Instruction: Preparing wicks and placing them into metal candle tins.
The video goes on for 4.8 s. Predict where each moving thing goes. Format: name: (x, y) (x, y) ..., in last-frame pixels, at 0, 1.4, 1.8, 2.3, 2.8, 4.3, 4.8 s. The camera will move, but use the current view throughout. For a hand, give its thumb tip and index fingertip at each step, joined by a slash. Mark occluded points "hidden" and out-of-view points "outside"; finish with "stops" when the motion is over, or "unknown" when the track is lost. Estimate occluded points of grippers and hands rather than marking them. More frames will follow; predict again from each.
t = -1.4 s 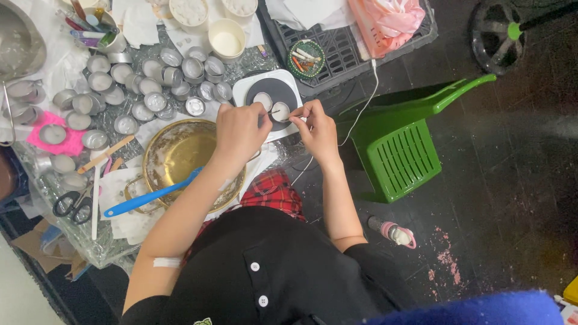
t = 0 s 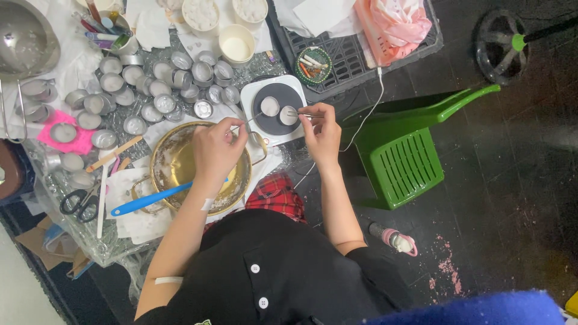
metal tweezers: (305, 115) (331, 120) (331, 118) (323, 136) hidden (337, 128) (325, 117)
pink-handled metal pick: (250, 119) (212, 143) stops
left hand: (245, 128)/(242, 130) (212, 148)/(212, 146) (210, 149)/(210, 148) (211, 150)/(210, 149) (211, 149)/(210, 149) (211, 152)/(211, 151) (213, 146)/(212, 147)
right hand: (301, 115)/(313, 108) (331, 119)/(345, 113) (335, 115)/(343, 111) (330, 132)/(325, 130) (295, 147)/(312, 142) (344, 133)/(336, 120) (330, 114)/(330, 106)

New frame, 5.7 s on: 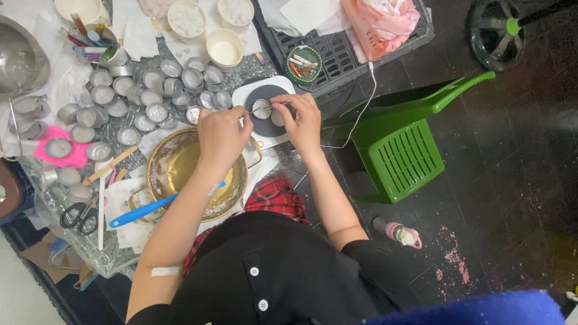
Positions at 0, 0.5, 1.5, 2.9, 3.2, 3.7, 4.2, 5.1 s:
left hand: (248, 117)/(245, 120) (249, 116)/(245, 118) (246, 102)/(243, 106) (244, 103)/(245, 106) (240, 106)/(243, 110) (249, 114)/(247, 114) stops

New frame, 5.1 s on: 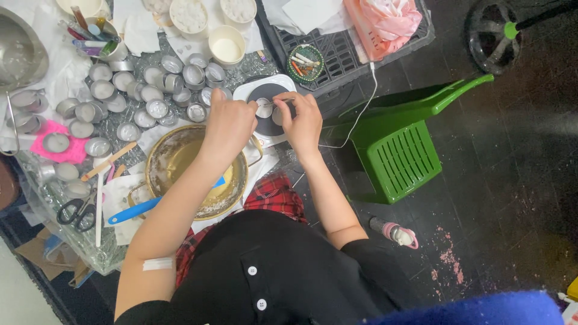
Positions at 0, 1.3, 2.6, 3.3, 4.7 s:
metal tweezers: (280, 102) (285, 109) (294, 121) (288, 116) (277, 115)
left hand: (251, 115)/(250, 115) (250, 120)/(245, 122) (273, 127)/(269, 128) (245, 119)/(243, 120) (246, 112)/(246, 115)
right hand: (276, 101)/(278, 100) (284, 109)/(283, 104) (287, 123)/(293, 111) (285, 119)/(287, 112) (272, 115)/(273, 110)

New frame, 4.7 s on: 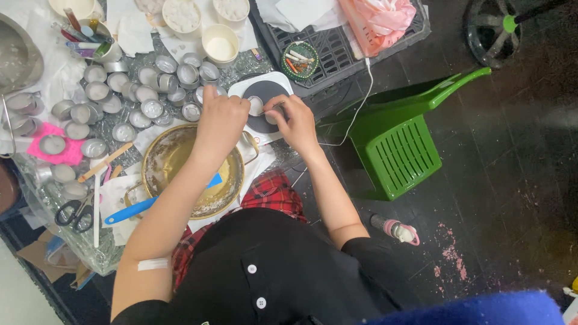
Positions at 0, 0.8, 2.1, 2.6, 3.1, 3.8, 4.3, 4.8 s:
left hand: (241, 109)/(241, 112) (239, 109)/(238, 115) (246, 111)/(240, 115) (243, 107)/(242, 112) (238, 112)/(239, 113) (242, 96)/(240, 102) (241, 86)/(241, 92) (244, 105)/(242, 110)

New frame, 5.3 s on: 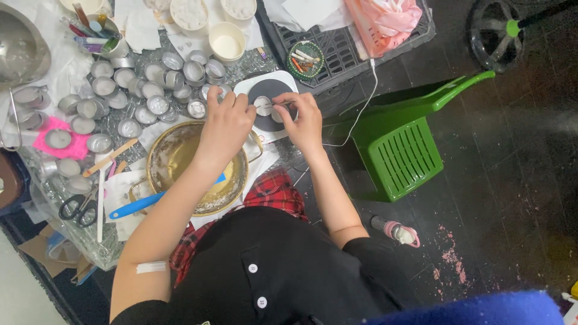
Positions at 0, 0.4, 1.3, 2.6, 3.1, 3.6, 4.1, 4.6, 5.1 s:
metal tweezers: (280, 105) (278, 103) (278, 104) (289, 109) (287, 108) (284, 108) (231, 145) (229, 152) (230, 154)
pink-handled metal pick: (257, 107) (256, 108) (254, 109) (256, 105) (258, 109) (244, 114) (193, 167) (192, 175) (195, 175)
small white candle wick: hidden hidden hidden hidden (266, 108) (265, 108) (211, 149) stops
left hand: (245, 114)/(244, 115) (241, 116)/(243, 114) (245, 113)/(246, 113) (249, 110)/(248, 112) (249, 116)/(247, 117) (239, 122)/(240, 119) (192, 176)/(188, 169) (195, 178)/(191, 170) (199, 177)/(196, 171)
right hand: (275, 107)/(278, 100) (274, 105)/(276, 99) (272, 107)/(274, 101) (286, 112)/(286, 106) (283, 109)/(288, 104) (281, 109)/(287, 106) (235, 145)/(240, 141) (235, 146)/(238, 153) (233, 149)/(242, 155)

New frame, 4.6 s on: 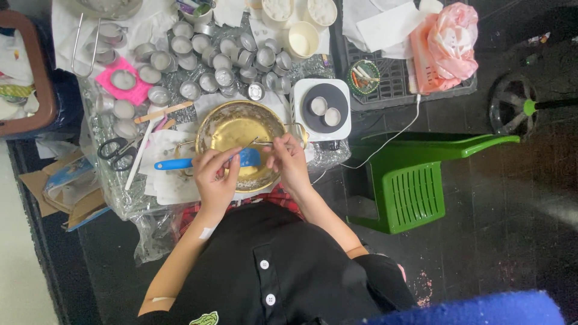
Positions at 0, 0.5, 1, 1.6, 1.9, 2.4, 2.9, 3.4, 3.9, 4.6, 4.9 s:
metal tweezers: (269, 144) (270, 146) (271, 144) (271, 147) (274, 148) (271, 151) (278, 152) (273, 149) (270, 166) (278, 161) (277, 160)
pink-handled metal pick: (237, 153) (238, 155) (240, 153) (239, 154) (237, 152) (242, 158) (242, 156) (241, 159) (234, 159) (234, 158) (248, 160)
left hand: (238, 157)/(238, 148) (241, 158)/(240, 151) (236, 159)/(238, 155) (236, 161)/(239, 158) (230, 158)/(233, 155) (240, 162)/(240, 156) (236, 164)/(238, 158) (232, 173)/(237, 160) (230, 166)/(231, 163) (232, 166)/(231, 163) (242, 166)/(242, 167)
right hand: (278, 139)/(277, 147) (274, 142)/(280, 150) (276, 141)/(279, 150) (275, 143)/(278, 152) (278, 145)/(281, 153) (275, 149)/(280, 155) (279, 152)/(285, 155) (272, 152)/(280, 151) (262, 165)/(273, 164) (269, 157)/(276, 155) (277, 160)/(279, 160)

